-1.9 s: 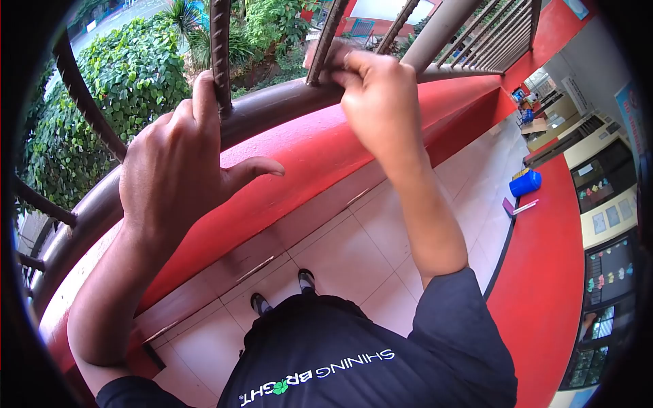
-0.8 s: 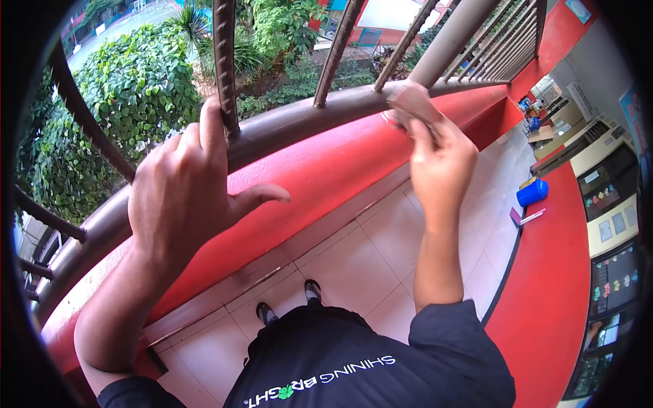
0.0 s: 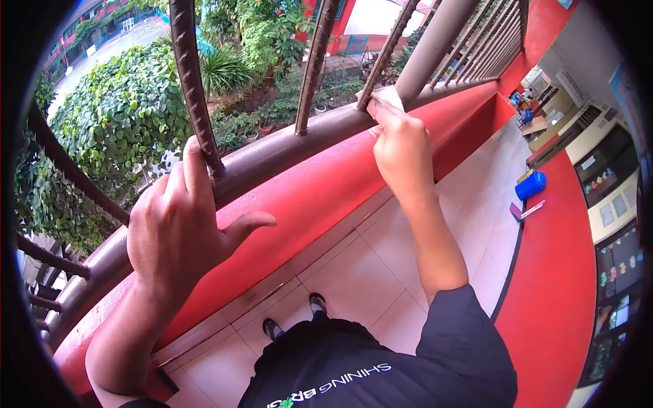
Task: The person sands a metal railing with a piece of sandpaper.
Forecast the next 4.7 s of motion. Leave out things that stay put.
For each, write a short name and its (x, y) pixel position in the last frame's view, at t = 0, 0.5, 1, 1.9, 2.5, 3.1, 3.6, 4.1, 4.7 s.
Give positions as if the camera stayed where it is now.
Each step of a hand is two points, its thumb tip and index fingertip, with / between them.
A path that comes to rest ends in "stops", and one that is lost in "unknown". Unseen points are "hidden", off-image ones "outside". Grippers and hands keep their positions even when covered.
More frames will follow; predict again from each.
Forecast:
reddish-brown sandpaper piece: (387, 100) (362, 94) (411, 118) (349, 130) (320, 133) (358, 134) (447, 146) (384, 325) (422, 339)
left hand: (274, 221)/(183, 143) (273, 223)/(182, 143) (272, 219)/(186, 140) (272, 221)/(193, 181) (271, 223)/(192, 175) (271, 215)/(193, 177) (268, 208)/(191, 177) (380, 321)/(360, 316) (411, 342)/(400, 333)
right hand: (385, 123)/(366, 100) (388, 109)/(359, 99) (407, 132)/(398, 122) (342, 143)/(339, 121) (332, 159)/(315, 132) (359, 146)/(356, 123) (458, 145)/(455, 139) (390, 323)/(388, 303) (430, 343)/(427, 321)

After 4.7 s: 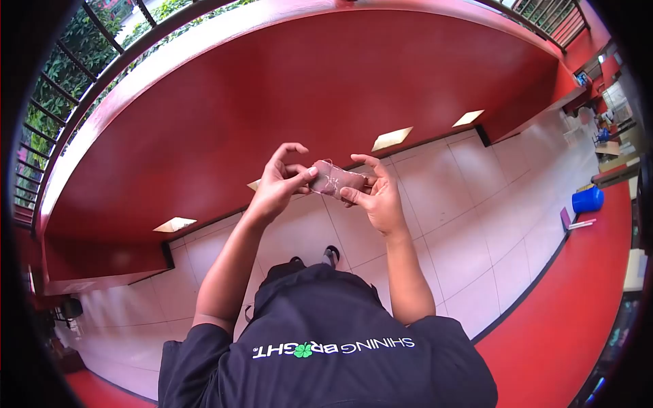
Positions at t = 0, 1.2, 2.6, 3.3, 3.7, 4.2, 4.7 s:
reddish-brown sandpaper piece: (336, 181) (279, 87) outside outside outside stops
left hand: (314, 169)/(310, 159) (271, 110)/(271, 100) (174, 28)/(163, 10) (175, 27)/(163, 13) (176, 26)/(164, 12) (178, 26)/(163, 13) (182, 25)/(164, 11)
right hand: (341, 190)/(350, 161) (270, 86)/(274, 80) outside outside outside stops

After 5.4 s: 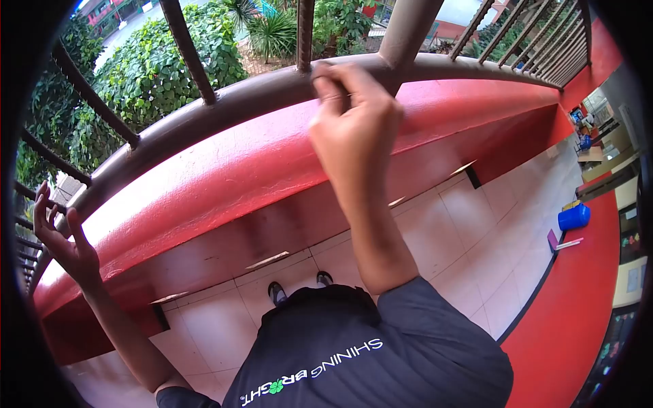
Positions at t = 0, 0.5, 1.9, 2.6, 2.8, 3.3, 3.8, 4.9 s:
reddish-brown sandpaper piece: (329, 80) (323, 85) (363, 47) (323, 43) (313, 49) (370, 50) (350, 100) (299, 111)
left hand: (70, 204)/(42, 193) (63, 198)/(46, 196) (187, 155)/(173, 107) (188, 169)/(173, 115) (190, 171)/(175, 117) (191, 168)/(176, 119) (188, 171)/(171, 119) (186, 176)/(167, 127)
right hand: (330, 75)/(329, 73) (318, 81)/(314, 74) (357, 48)/(353, 42) (335, 47)/(329, 54) (320, 39)/(309, 43) (371, 44)/(361, 41) (382, 88)/(358, 79) (376, 101)/(295, 61)

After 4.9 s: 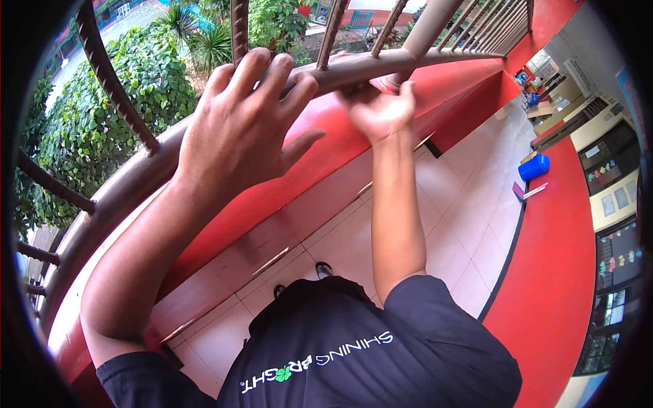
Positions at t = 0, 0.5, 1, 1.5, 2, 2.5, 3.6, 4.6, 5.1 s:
reddish-brown sandpaper piece: (354, 90) (352, 91) (350, 91) (355, 90) (356, 91) (356, 94) (388, 78) (334, 104) (341, 99)
left hand: (305, 131)/(300, 81) (289, 109)/(302, 54) (295, 110)/(309, 47) (277, 99)/(301, 57) (275, 100)/(297, 58) stops
right hand: (408, 82)/(359, 51) (405, 77)/(354, 47) (411, 79)/(355, 59) (411, 73)/(356, 56) (415, 75)/(366, 56) (418, 76)/(365, 65) (427, 62)/(386, 46) (400, 72)/(351, 47) (392, 78)/(347, 57)

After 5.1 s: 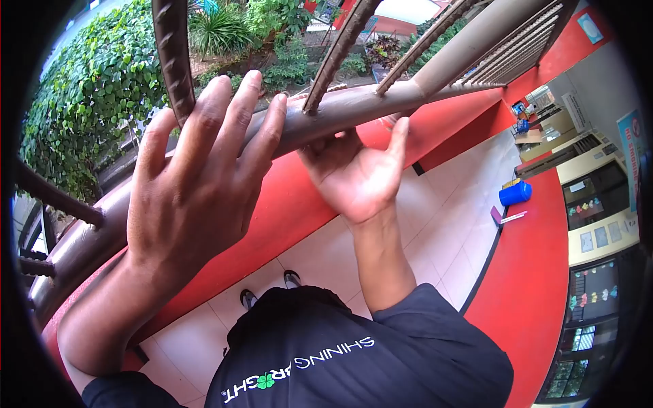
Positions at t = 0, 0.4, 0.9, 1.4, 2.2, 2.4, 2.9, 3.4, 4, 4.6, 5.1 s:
reddish-brown sandpaper piece: (329, 141) (381, 118) (352, 133) (355, 131) (344, 135) (353, 133) (309, 150) (308, 147) (376, 122) (440, 260) (424, 256)
left hand: (236, 152)/(272, 98) (241, 166)/(274, 102) (243, 168)/(274, 103) (233, 162)/(262, 81) (235, 160)/(264, 78) (233, 162)/(264, 76) (238, 157)/(257, 75) (238, 157)/(258, 76) (235, 156)/(261, 75) (276, 173)/(275, 167) (300, 285)/(302, 268)
right hand: (394, 119)/(343, 92) (433, 112)/(387, 74) (421, 112)/(361, 82) (428, 123)/(373, 87) (390, 126)/(365, 102) (390, 111)/(372, 86) (358, 128)/(321, 112) (361, 121)/(340, 98) (392, 112)/(372, 92) (452, 260)/(447, 250) (431, 248)/(425, 251)

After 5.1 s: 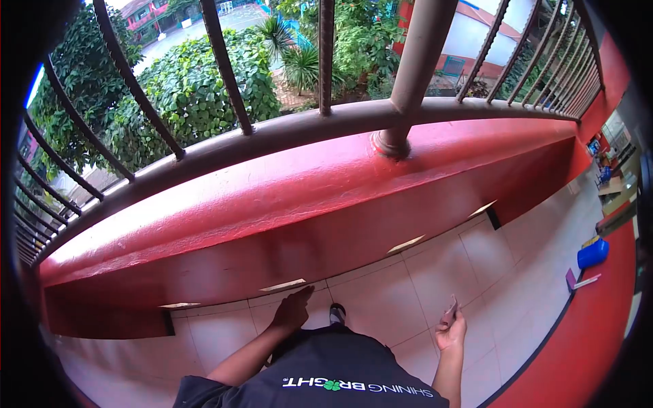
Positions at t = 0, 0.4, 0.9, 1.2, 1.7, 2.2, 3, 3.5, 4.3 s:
reddish-brown sandpaper piece: (451, 311) (449, 296) (436, 275) (430, 249) (473, 271) (382, 104) (341, 103) (340, 102) (258, 116)
left hand: (305, 304)/(314, 290) (281, 354)/(285, 368) (261, 280)/(257, 278) (261, 168)/(183, 142) (327, 227)/(346, 208) (156, 195)/(115, 165) (174, 212)/(137, 170) (176, 206)/(143, 167) (172, 210)/(146, 173)
right hand: (460, 304)/(452, 306) (460, 282)/(450, 288) (445, 265)/(440, 263) (437, 241)/(431, 238) (481, 268)/(479, 260) (390, 119)/(380, 91) (366, 108)/(355, 99) (359, 113)/(350, 105) (278, 139)/(266, 115)

